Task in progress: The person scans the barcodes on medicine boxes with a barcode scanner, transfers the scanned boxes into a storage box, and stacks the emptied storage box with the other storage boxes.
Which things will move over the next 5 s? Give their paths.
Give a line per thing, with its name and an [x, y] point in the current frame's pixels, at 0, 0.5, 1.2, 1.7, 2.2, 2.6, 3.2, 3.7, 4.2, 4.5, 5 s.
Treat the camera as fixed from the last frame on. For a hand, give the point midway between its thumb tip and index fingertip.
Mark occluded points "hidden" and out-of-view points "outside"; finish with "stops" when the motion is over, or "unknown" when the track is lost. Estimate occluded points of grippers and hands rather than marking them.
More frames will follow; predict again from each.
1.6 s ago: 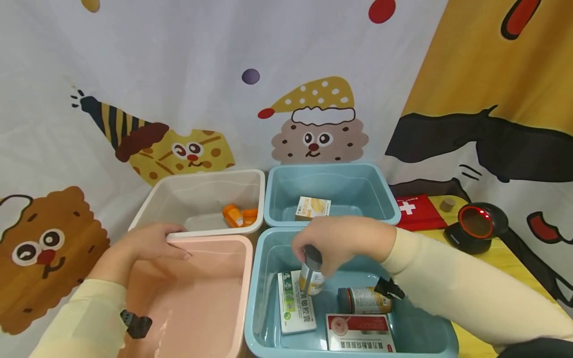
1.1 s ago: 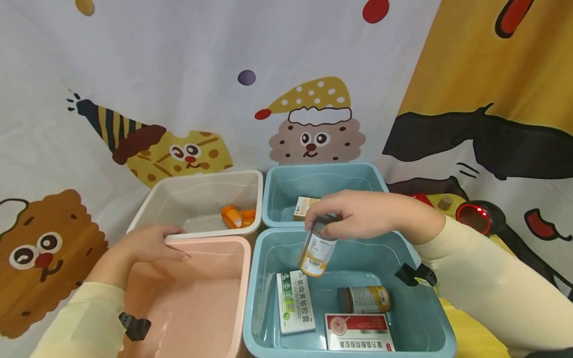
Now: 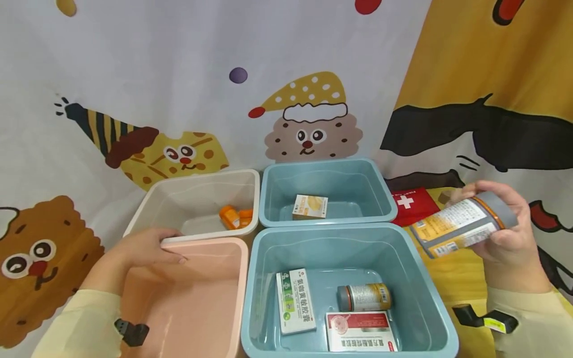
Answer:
gray-capped bottle with yellow and white label: [462, 225] [451, 230] [467, 223] [467, 223] [461, 226] [455, 228] [474, 222] [455, 223] [458, 219] [458, 213] [450, 207]
right hand: [477, 212] [457, 213] [473, 207] [472, 214] [462, 217] [457, 219] [483, 210] [461, 212] [458, 212] [463, 210] [454, 217]

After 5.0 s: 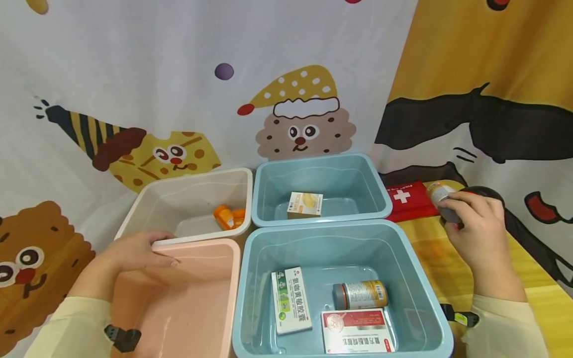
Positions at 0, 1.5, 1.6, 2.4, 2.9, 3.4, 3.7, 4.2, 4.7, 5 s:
gray-capped bottle with yellow and white label: [446, 202] [428, 193] [425, 192] [293, 157] [238, 172] [231, 206] [231, 215] [220, 221] [209, 228] [209, 228]
right hand: [450, 213] [451, 197] [450, 194] [304, 158] [241, 173] [227, 206] [226, 216] [239, 216] [260, 221] [280, 244]

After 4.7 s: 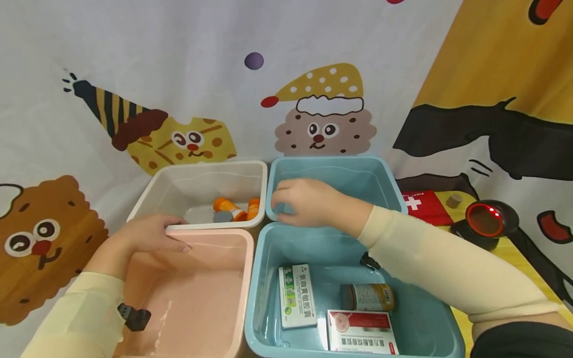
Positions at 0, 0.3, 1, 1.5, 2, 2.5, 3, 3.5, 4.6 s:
gray-capped bottle with yellow and white label: [367, 297] [367, 297] [367, 297] [368, 297] [363, 295] [335, 286] [321, 282] [314, 261] [348, 227]
right hand: [278, 215] [298, 240] [327, 294] [348, 302] [345, 299] [326, 287] [317, 277] [313, 248] [349, 218]

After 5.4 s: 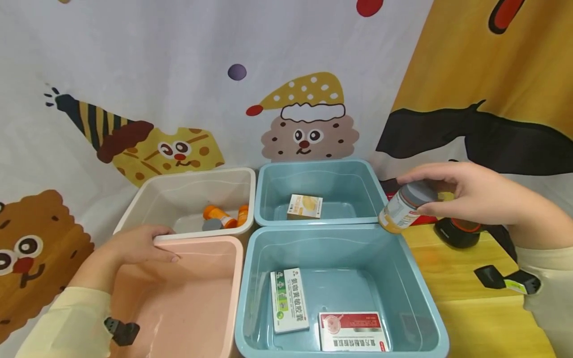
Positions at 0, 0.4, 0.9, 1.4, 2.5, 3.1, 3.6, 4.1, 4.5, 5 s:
gray-capped bottle with yellow and white label: [407, 207] [429, 207] [445, 226] [450, 231] [438, 221] [446, 220] [450, 220] [437, 219] [439, 219] [429, 228]
right hand: [412, 198] [435, 199] [444, 220] [450, 229] [444, 205] [449, 212] [455, 216] [449, 222] [446, 221] [441, 232]

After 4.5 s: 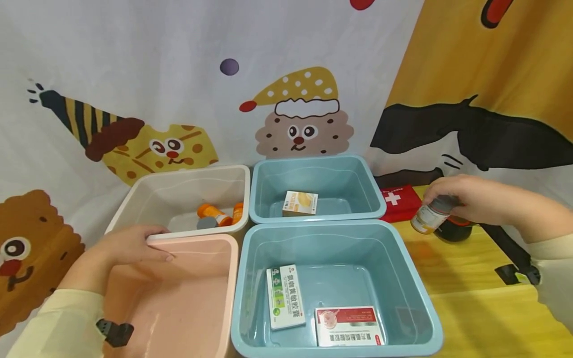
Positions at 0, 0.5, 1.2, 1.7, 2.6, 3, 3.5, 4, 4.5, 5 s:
gray-capped bottle with yellow and white label: [433, 214] [423, 223] [415, 240] [421, 227] [444, 212] [442, 216] [445, 215] [430, 171] [364, 158] [293, 164]
right hand: [440, 215] [434, 226] [414, 244] [421, 228] [446, 212] [443, 213] [448, 210] [434, 172] [369, 157] [295, 164]

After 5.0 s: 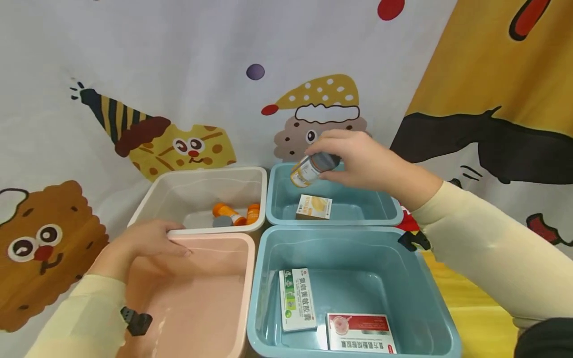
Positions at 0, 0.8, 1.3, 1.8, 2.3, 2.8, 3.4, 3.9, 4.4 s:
gray-capped bottle with yellow and white label: [314, 167] [249, 207] [242, 214] hidden hidden hidden hidden hidden hidden
white and green medicine box: [297, 299] [297, 299] [297, 299] [297, 299] [297, 299] [297, 299] [293, 310] [294, 314] [297, 327]
right hand: [316, 167] [248, 206] [239, 210] [260, 215] [284, 245] [298, 292] [297, 303] [295, 301] [296, 314]

